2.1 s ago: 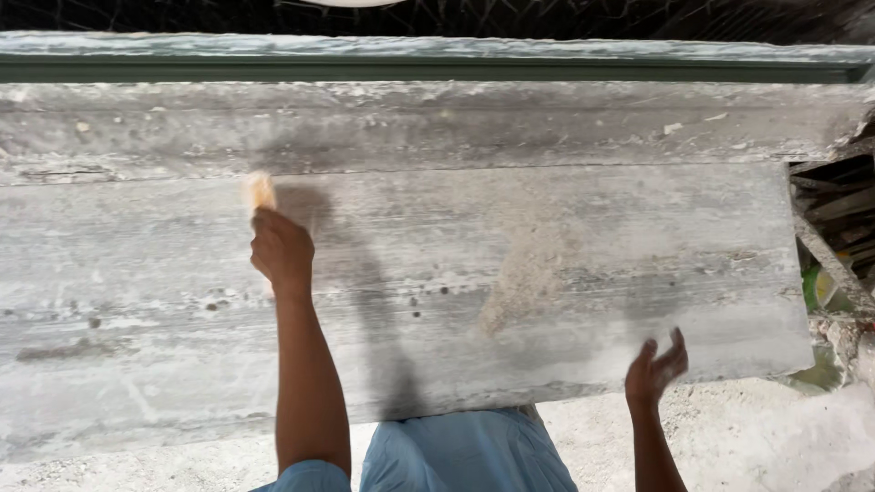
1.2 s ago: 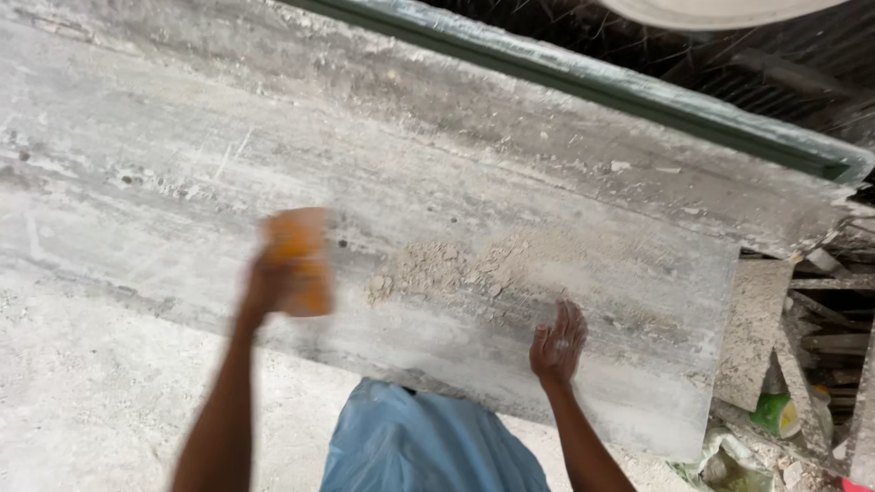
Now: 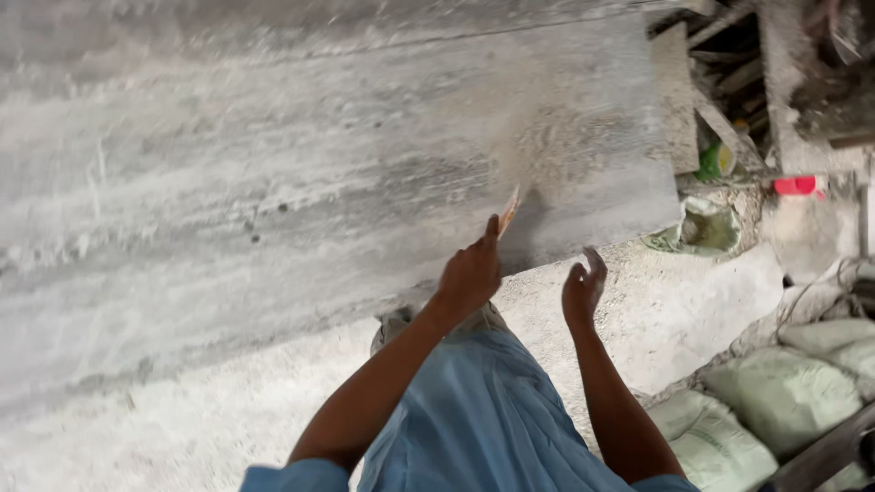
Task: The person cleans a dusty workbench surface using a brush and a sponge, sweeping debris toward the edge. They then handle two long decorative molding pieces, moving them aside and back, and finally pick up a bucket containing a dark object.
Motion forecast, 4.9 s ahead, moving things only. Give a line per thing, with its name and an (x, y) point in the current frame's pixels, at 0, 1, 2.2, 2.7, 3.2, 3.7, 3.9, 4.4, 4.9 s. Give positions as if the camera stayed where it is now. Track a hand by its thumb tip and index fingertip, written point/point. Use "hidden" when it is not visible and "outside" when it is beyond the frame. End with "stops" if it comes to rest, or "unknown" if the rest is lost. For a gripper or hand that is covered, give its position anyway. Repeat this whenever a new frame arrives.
orange plastic scraper: (509, 213) (577, 243) (619, 258) (615, 226) (656, 217) (634, 196) (677, 182) (408, 251) (621, 142)
left hand: (495, 261)/(491, 219) (567, 258)/(578, 250) (603, 266)/(606, 256) (597, 238)/(601, 216) (643, 231)/(644, 212) (636, 204)/(641, 200) (669, 193)/(688, 180) (404, 244)/(397, 248) (616, 133)/(592, 123)
right hand: (580, 258)/(587, 244) (665, 270)/(636, 266) (623, 256)/(582, 255) (638, 265)/(600, 262) (656, 272)/(620, 266) (653, 281)/(626, 278) (665, 254)/(646, 248) (654, 167)/(657, 156) (663, 168)/(663, 155)

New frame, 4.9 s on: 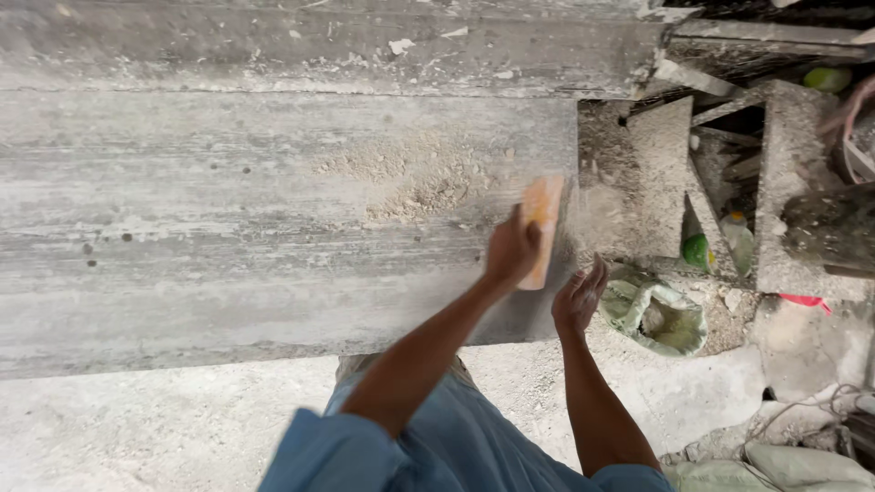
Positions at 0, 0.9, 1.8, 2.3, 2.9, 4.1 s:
orange plastic scraper: (541, 230) (462, 194) (454, 169) (589, 147) (564, 190) (522, 248)
left hand: (535, 221)/(519, 201) (449, 177)/(439, 158) (451, 157)/(436, 130) (596, 128)/(587, 96) (565, 182)/(550, 155) (512, 228)/(504, 217)
right hand: (583, 268)/(599, 250) (580, 270)/(589, 259) (576, 277)/(583, 270) (571, 282)/(579, 274) (562, 273)/(581, 262) (626, 242)/(650, 237)

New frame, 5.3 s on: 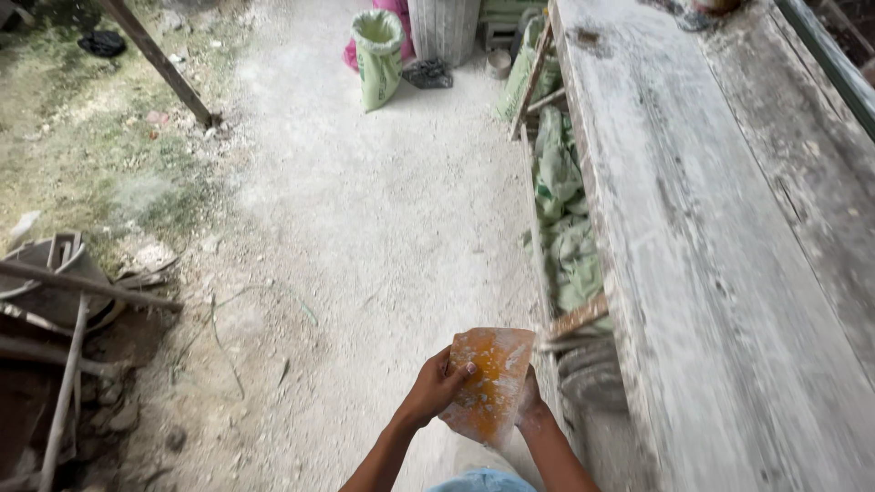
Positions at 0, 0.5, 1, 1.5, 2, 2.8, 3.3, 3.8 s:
orange plastic scraper: (487, 383) (495, 204) (471, 90) (535, 36) (593, 11) (656, 9) (656, 9) (647, 20)
left hand: (469, 365)/(469, 353) (481, 207)/(477, 206) (456, 111)/(454, 114) (515, 62)/(515, 62) (575, 29)/(569, 39) (648, 28)/(638, 41) (646, 30)/(643, 41) (629, 43)/(624, 55)
right hand: (511, 342)/(470, 346) (524, 192)/(512, 198) (499, 168)/(494, 181) (560, 111)/(555, 123) (618, 122)/(607, 133) (627, 104)/(620, 112) (650, 106)/(649, 124) (669, 87)/(693, 78)

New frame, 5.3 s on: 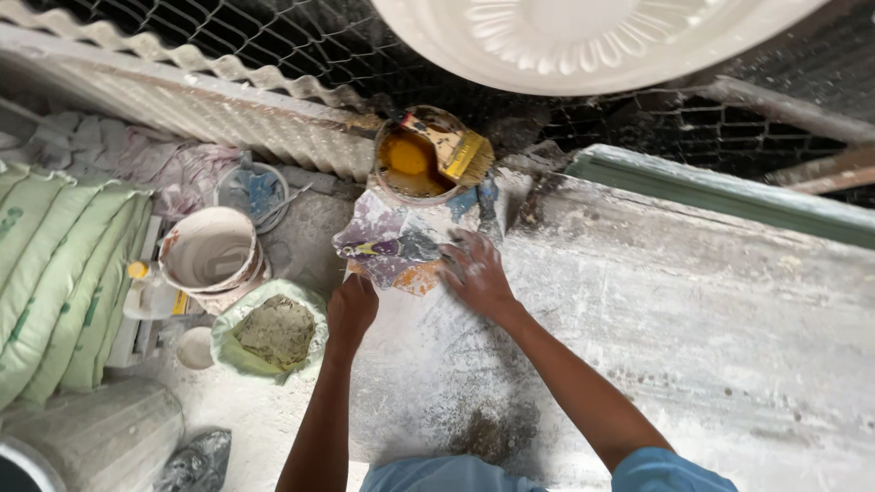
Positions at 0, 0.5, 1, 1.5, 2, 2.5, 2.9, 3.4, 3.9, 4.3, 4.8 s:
long brown cornice mold with gray back: (704, 239) (704, 239) (704, 239) (704, 239) (704, 239) (854, 326) (763, 336) (751, 331) (735, 325) stops
left hand: (367, 280)/(365, 289) (417, 248)/(428, 227) (461, 229)/(463, 202) (518, 222)/(514, 194) (593, 197)/(603, 169) (556, 256)/(562, 243) (516, 320)/(545, 299) (526, 331)/(548, 301) (534, 340)/(557, 309) (556, 340)/(575, 302) (500, 268)/(468, 266)
right hand: (444, 273)/(444, 247) (612, 388)/(625, 379) (606, 410)/(624, 400) (601, 412)/(619, 400) (624, 414)/(633, 399) (858, 374)/(856, 367) (818, 370)/(818, 374) (800, 369)/(788, 372) (793, 367)/(811, 379) (793, 366)/(816, 379) (796, 364)/(820, 375)

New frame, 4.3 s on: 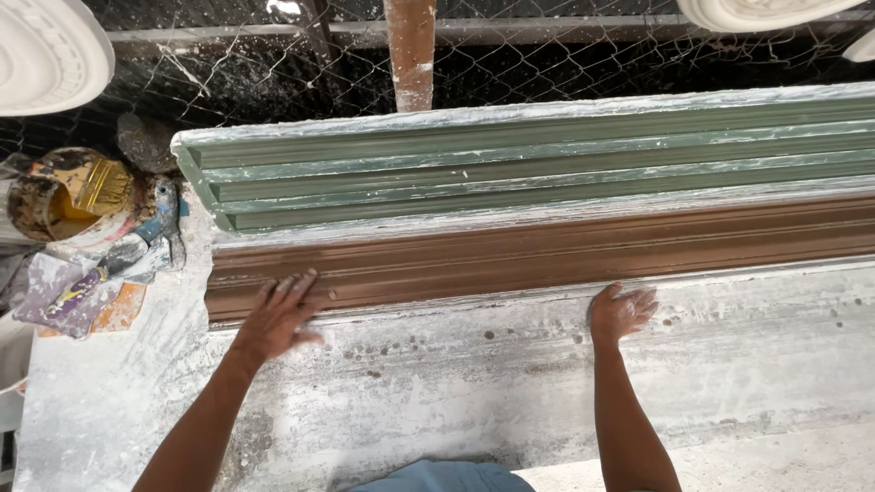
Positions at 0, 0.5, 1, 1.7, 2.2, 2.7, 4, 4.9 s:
long green cornice mold: (526, 160) (526, 160) (526, 160) (535, 184) (542, 190) (547, 264) (652, 419) (557, 391)
long brown cornice mold with gray back: (533, 257) (537, 256) (488, 279) stops
left hand: (323, 333)/(335, 289) (245, 279)/(217, 286) (325, 172)/(302, 136) (380, 179)/(362, 168) (382, 196)/(371, 181) (370, 304)/(409, 283) (303, 433)/(307, 407) (401, 367)/(399, 340)
right hand: (617, 282)/(650, 287) (620, 279)/(652, 282) (592, 269)/(630, 258) (491, 246)/(502, 221) (588, 221)/(580, 217) (794, 247)/(781, 241) (786, 401)/(771, 420) (550, 444)/(588, 450)

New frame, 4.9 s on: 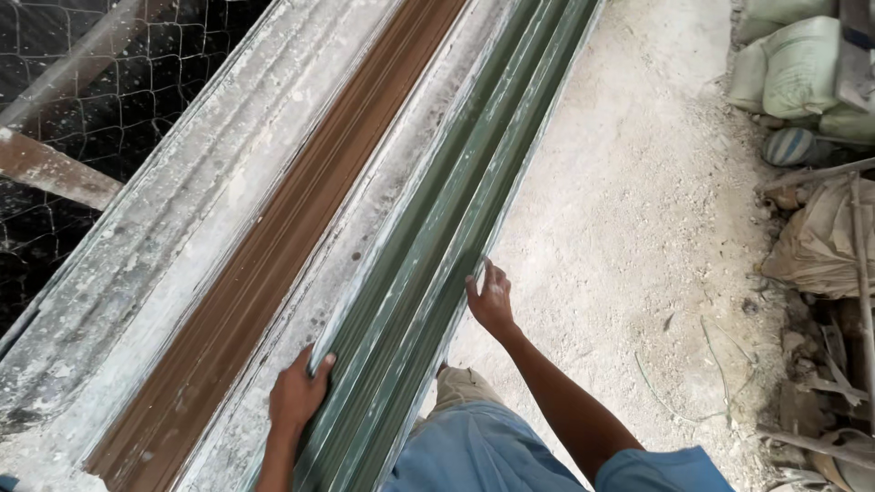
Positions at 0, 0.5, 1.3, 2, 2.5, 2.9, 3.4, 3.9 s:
long green cornice mold: (440, 246) (439, 228) (441, 224) (466, 202) (440, 242) (446, 233) stops
long brown cornice mold with gray back: (283, 239) (283, 239) (283, 239) (283, 239) (283, 239) (283, 239) (304, 167) (319, 166)
left hand: (331, 356)/(313, 345) (356, 302)/(337, 291) (357, 306)/(336, 294) (274, 408)/(247, 402) (308, 477)/outside (274, 442)/(258, 445) (295, 294)/(270, 286) (308, 304)/(301, 283)
right hand: (466, 276)/(487, 252) (469, 243)/(488, 247) (468, 244)/(480, 259) (476, 240)/(495, 230) (473, 243)/(488, 226) (480, 232)/(496, 230) (382, 140)/(386, 138) (373, 117)/(382, 120)

